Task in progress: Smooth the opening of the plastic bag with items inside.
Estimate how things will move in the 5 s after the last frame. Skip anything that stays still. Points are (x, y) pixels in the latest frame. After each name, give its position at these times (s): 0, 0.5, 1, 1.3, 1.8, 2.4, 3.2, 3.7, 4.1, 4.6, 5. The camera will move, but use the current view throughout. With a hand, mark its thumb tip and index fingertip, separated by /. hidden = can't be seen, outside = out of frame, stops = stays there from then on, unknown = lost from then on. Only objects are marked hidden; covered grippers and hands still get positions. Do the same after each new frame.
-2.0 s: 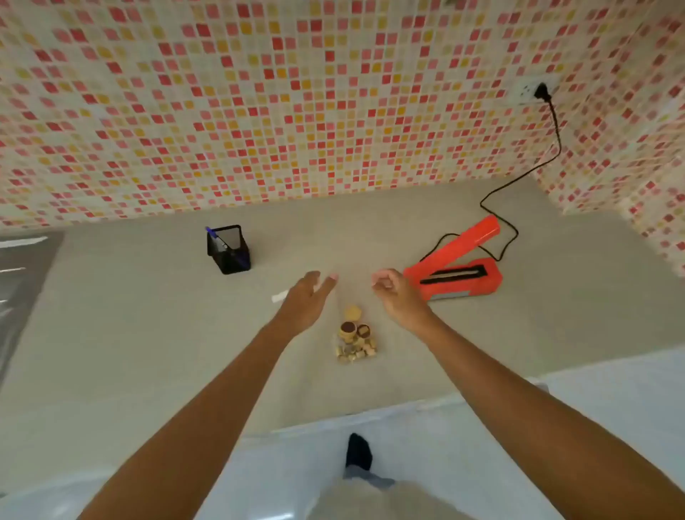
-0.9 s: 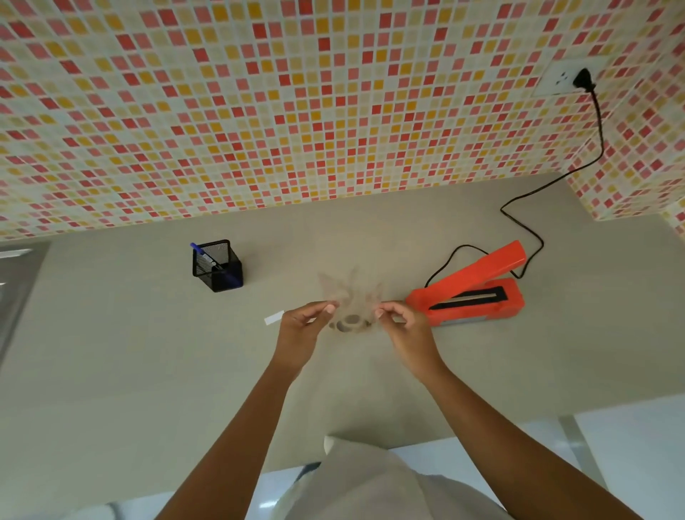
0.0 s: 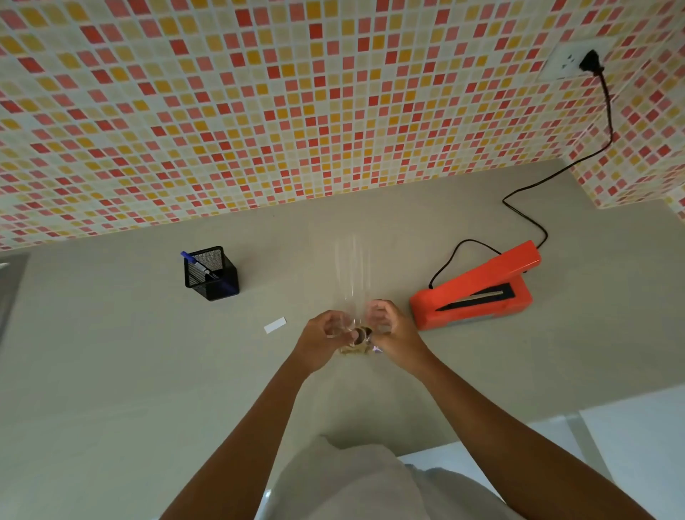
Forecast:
clear plastic bag of biscuits: (356, 312) (356, 324) (356, 332) (352, 336) (351, 346) (350, 351) (347, 344) stops
left hand: (358, 335)/(350, 324) (347, 357)/(346, 340) (352, 355)/(345, 354) (341, 351)/(332, 362) (343, 359)/(319, 364) (342, 359)/(312, 355) stops
right hand: (368, 337)/(366, 310) (359, 356)/(361, 332) (363, 352)/(363, 349) (360, 356)/(359, 353) (355, 364)/(378, 360) (358, 326)/(337, 340) (368, 272)/(339, 286) (338, 302)/(316, 333) (348, 259)/(327, 280) (365, 313)/(330, 333) (353, 300)/(328, 326)

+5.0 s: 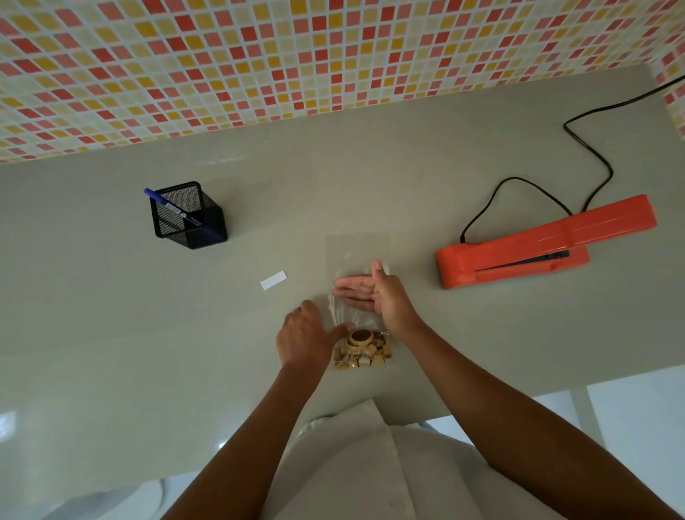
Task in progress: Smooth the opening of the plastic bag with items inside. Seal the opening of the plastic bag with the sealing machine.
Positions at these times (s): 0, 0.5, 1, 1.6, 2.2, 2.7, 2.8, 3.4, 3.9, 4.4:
clear plastic bag of biscuits: (360, 313) (360, 307) (359, 306) (361, 310) (353, 312) (353, 315) (353, 316) (415, 339) (516, 362) (544, 340)
left hand: (352, 321)/(313, 315) (353, 321)/(313, 316) (355, 321)/(314, 317) (352, 329)/(337, 323) (338, 298)/(337, 295) (341, 296)/(343, 299) (343, 295)/(346, 298) (405, 313)/(417, 323) (517, 341)/(526, 347) (532, 312)/(539, 315)
right hand: (372, 260)/(338, 284) (385, 200)/(352, 224) (380, 264)/(381, 258) (369, 308)/(385, 290) (364, 308)/(370, 312) (359, 308)/(361, 306) (363, 307)/(363, 306) (435, 331)/(428, 343) (541, 355)/(529, 366) (567, 317)/(553, 342)

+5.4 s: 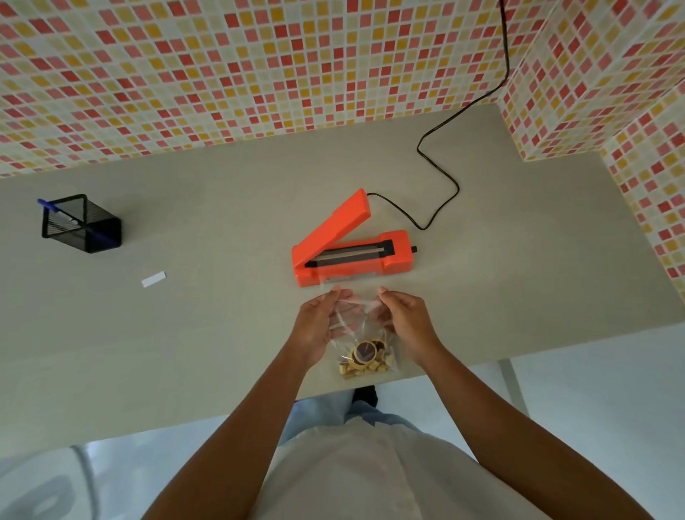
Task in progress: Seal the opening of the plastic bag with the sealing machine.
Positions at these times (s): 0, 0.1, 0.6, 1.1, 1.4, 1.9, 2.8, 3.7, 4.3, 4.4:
right hand: (381, 290)/(371, 312) (381, 290)/(372, 311) (380, 291)/(373, 310) (380, 293)/(375, 313) (384, 284)/(384, 309) (383, 276)/(388, 290) (382, 282)/(383, 299) (389, 267)/(390, 287) (357, 195)/(367, 199) (370, 198)/(377, 202)

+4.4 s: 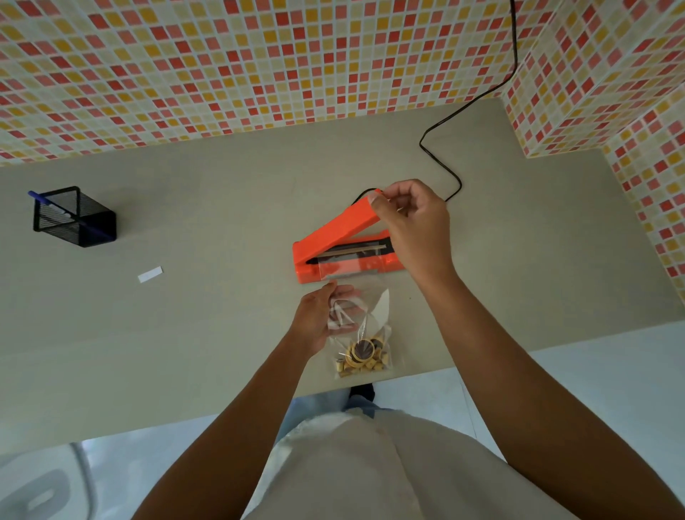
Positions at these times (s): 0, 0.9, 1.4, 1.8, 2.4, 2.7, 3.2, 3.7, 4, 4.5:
right hand: (375, 194)/(382, 199) (400, 211)/(408, 220) (402, 215)/(409, 226) (404, 221)/(409, 233) (403, 229)/(411, 241) (403, 230)/(412, 243) (402, 229)/(407, 240) (402, 230)/(407, 239) (403, 229)/(408, 237) (380, 201)/(386, 207)

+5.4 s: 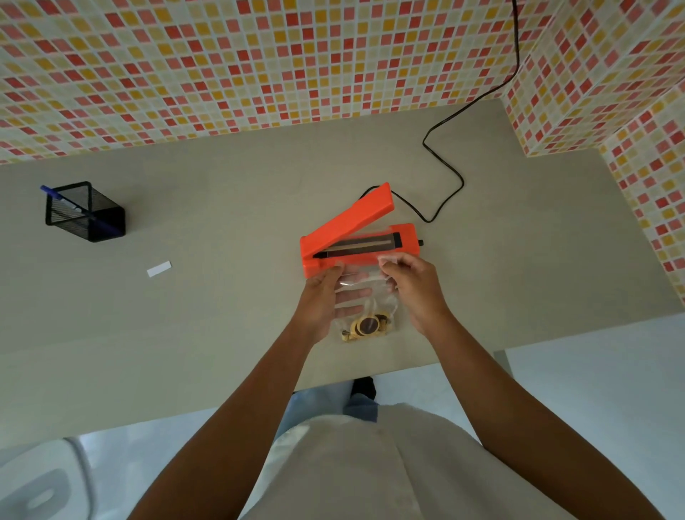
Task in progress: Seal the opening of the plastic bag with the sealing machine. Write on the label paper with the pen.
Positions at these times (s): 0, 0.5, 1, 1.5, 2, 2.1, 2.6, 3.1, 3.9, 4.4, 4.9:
clear plastic bag of biscuits: (364, 298) (335, 326) (191, 321) (166, 299) (178, 288) (179, 288) (172, 289) (133, 290) stops
blue marker pen: (71, 204) (71, 204) (71, 204) (71, 204) (71, 204) (71, 204) (71, 204) (71, 204) (20, 175) (114, 182) (230, 186)
small blue pen cap: (47, 190) (47, 190) (47, 190) (47, 190) (47, 190) (47, 190) (47, 190) (47, 190) outside (52, 204) (80, 257)
left hand: (340, 264)/(359, 272) (317, 293)/(330, 295) (207, 293)/(224, 293) (181, 271)/(188, 274) (184, 265)/(186, 269) (184, 265)/(184, 271) (184, 267)/(180, 270) (50, 201)/(51, 206) outside (58, 206)/(64, 209) (86, 257)/(88, 262)
right hand: (382, 266)/(378, 264) (355, 294)/(351, 291) (250, 290)/(248, 288) (227, 272)/(229, 270) (231, 263)/(236, 262) (230, 262)/(241, 258) (225, 264)/(228, 260) (153, 234)/(157, 235) (88, 223)/(84, 227) (84, 176)/(73, 189) (210, 179)/(196, 191)

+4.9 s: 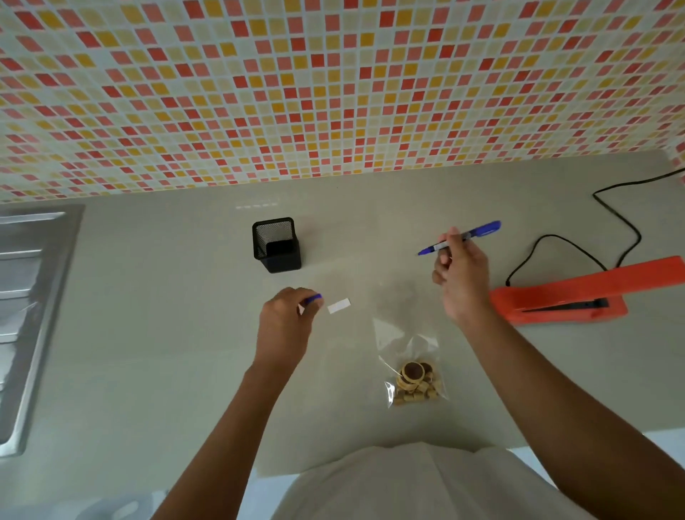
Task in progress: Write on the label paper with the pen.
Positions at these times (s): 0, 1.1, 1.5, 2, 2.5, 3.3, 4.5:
blue marker pen: (460, 238) (403, 269) (402, 269) (402, 269) (414, 275) (389, 293) (359, 312)
small blue pen cap: (312, 300) (293, 306) (293, 305) (279, 292) (266, 278) stops
small white paper label: (339, 306) (339, 306) (339, 306) (339, 306) (340, 306) (335, 313) (326, 327)
left hand: (314, 300)/(315, 304) (290, 315)/(294, 306) (292, 312)/(293, 305) (319, 311)/(316, 301) (333, 314)/(336, 308) (322, 319)/(324, 318) (315, 326)/(321, 328)
right hand: (452, 232)/(439, 244) (393, 261)/(384, 274) (392, 261)/(383, 275) (393, 261)/(382, 275) (407, 268)/(397, 283) (373, 285)/(372, 304) (339, 294)/(329, 318)

